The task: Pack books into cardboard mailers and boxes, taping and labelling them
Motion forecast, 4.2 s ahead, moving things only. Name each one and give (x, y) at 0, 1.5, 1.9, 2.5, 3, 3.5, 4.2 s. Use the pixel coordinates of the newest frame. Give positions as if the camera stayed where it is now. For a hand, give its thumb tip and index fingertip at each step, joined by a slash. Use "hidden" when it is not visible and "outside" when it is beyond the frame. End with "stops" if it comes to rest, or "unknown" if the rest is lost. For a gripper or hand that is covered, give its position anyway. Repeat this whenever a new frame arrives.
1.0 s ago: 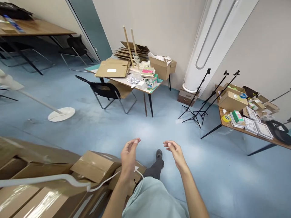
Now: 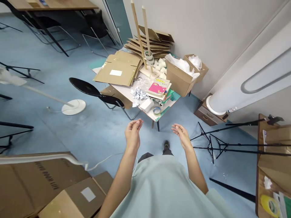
pink and grey paperback book: (159, 87) (157, 86) (162, 90) (172, 101) (149, 148) hidden hidden
stack of assorted books: (157, 94) (151, 87) (157, 89) (159, 100) (131, 157) hidden hidden
left hand: (139, 121)/(137, 122) (151, 92)/(150, 92) (153, 89)/(153, 90) (159, 100)/(160, 101) (145, 162)/(137, 159) unknown
right hand: (176, 125)/(174, 124) (160, 88)/(162, 92) (165, 98)/(167, 101) (177, 108)/(177, 106) (155, 139)/(150, 135) outside unknown

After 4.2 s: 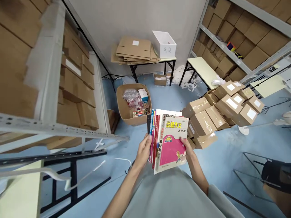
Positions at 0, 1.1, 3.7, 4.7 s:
pink and grey paperback book: (173, 143) (172, 49) (162, 32) (213, 37)
stack of assorted books: (155, 134) (166, 42) (157, 30) hidden
left hand: (151, 136)/(157, 133) (169, 40)/(165, 42) (162, 29)/(161, 33) (212, 32)/(210, 39)
right hand: (179, 138)/(176, 136) (176, 45)/(177, 51) (163, 34)/(163, 37) (215, 39)/(215, 43)

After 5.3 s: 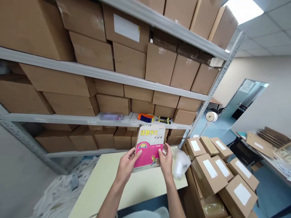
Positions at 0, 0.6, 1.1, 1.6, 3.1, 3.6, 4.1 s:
pink and grey paperback book: (150, 147) (130, 139) (122, 131) (124, 130) (124, 134) (133, 136) (134, 138)
left hand: (143, 151)/(142, 147) (118, 138)/(119, 135) (107, 132)/(116, 132) (129, 140)/(132, 135) unknown
right hand: (159, 148)/(163, 143) (134, 135)/(135, 132) (132, 128)/(137, 125) (129, 130)/(127, 129) (146, 132)/(145, 133) (138, 135)/(138, 137) (138, 137)/(139, 137)

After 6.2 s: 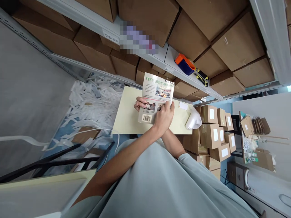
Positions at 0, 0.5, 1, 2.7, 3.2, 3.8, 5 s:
pink and grey paperback book: (156, 99) (149, 103) (133, 104) stops
left hand: (169, 114)/(174, 103) (139, 105)/(139, 97) (124, 108)/(121, 103) outside unknown

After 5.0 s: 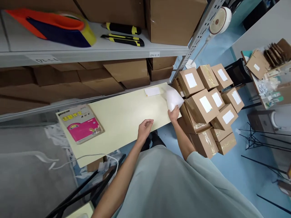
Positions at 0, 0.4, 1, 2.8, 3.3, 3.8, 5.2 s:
pink and grey paperback book: (80, 123) (80, 123) (80, 123) (80, 123) hidden hidden (97, 128)
roll of bubble wrap: (174, 99) (163, 104) (161, 96) (167, 106) stops
left hand: (153, 122)/(153, 122) (150, 118)/(151, 117) (153, 105)/(153, 106) (73, 136)/(64, 141) unknown
right hand: (169, 111)/(176, 106) (171, 108)/(173, 105) (160, 108)/(159, 107) (148, 112)/(149, 107) (96, 140)/(94, 135) (68, 136)/(67, 123) (86, 141)/(95, 133)

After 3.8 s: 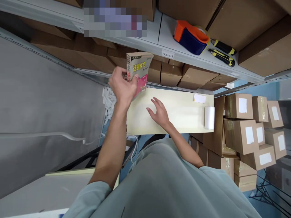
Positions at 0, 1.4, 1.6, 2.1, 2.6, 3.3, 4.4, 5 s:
pink and grey paperback book: hidden (171, 114) (169, 115) (166, 112) (164, 109) (159, 113) (144, 117) (165, 114)
right hand: (147, 109)/(148, 99) (182, 126)/(177, 119) (181, 126)/(176, 119) (180, 123)/(173, 116) (174, 118)/(169, 113) (161, 116)/(163, 116) (154, 125)/(153, 121) (172, 123)/(172, 121)

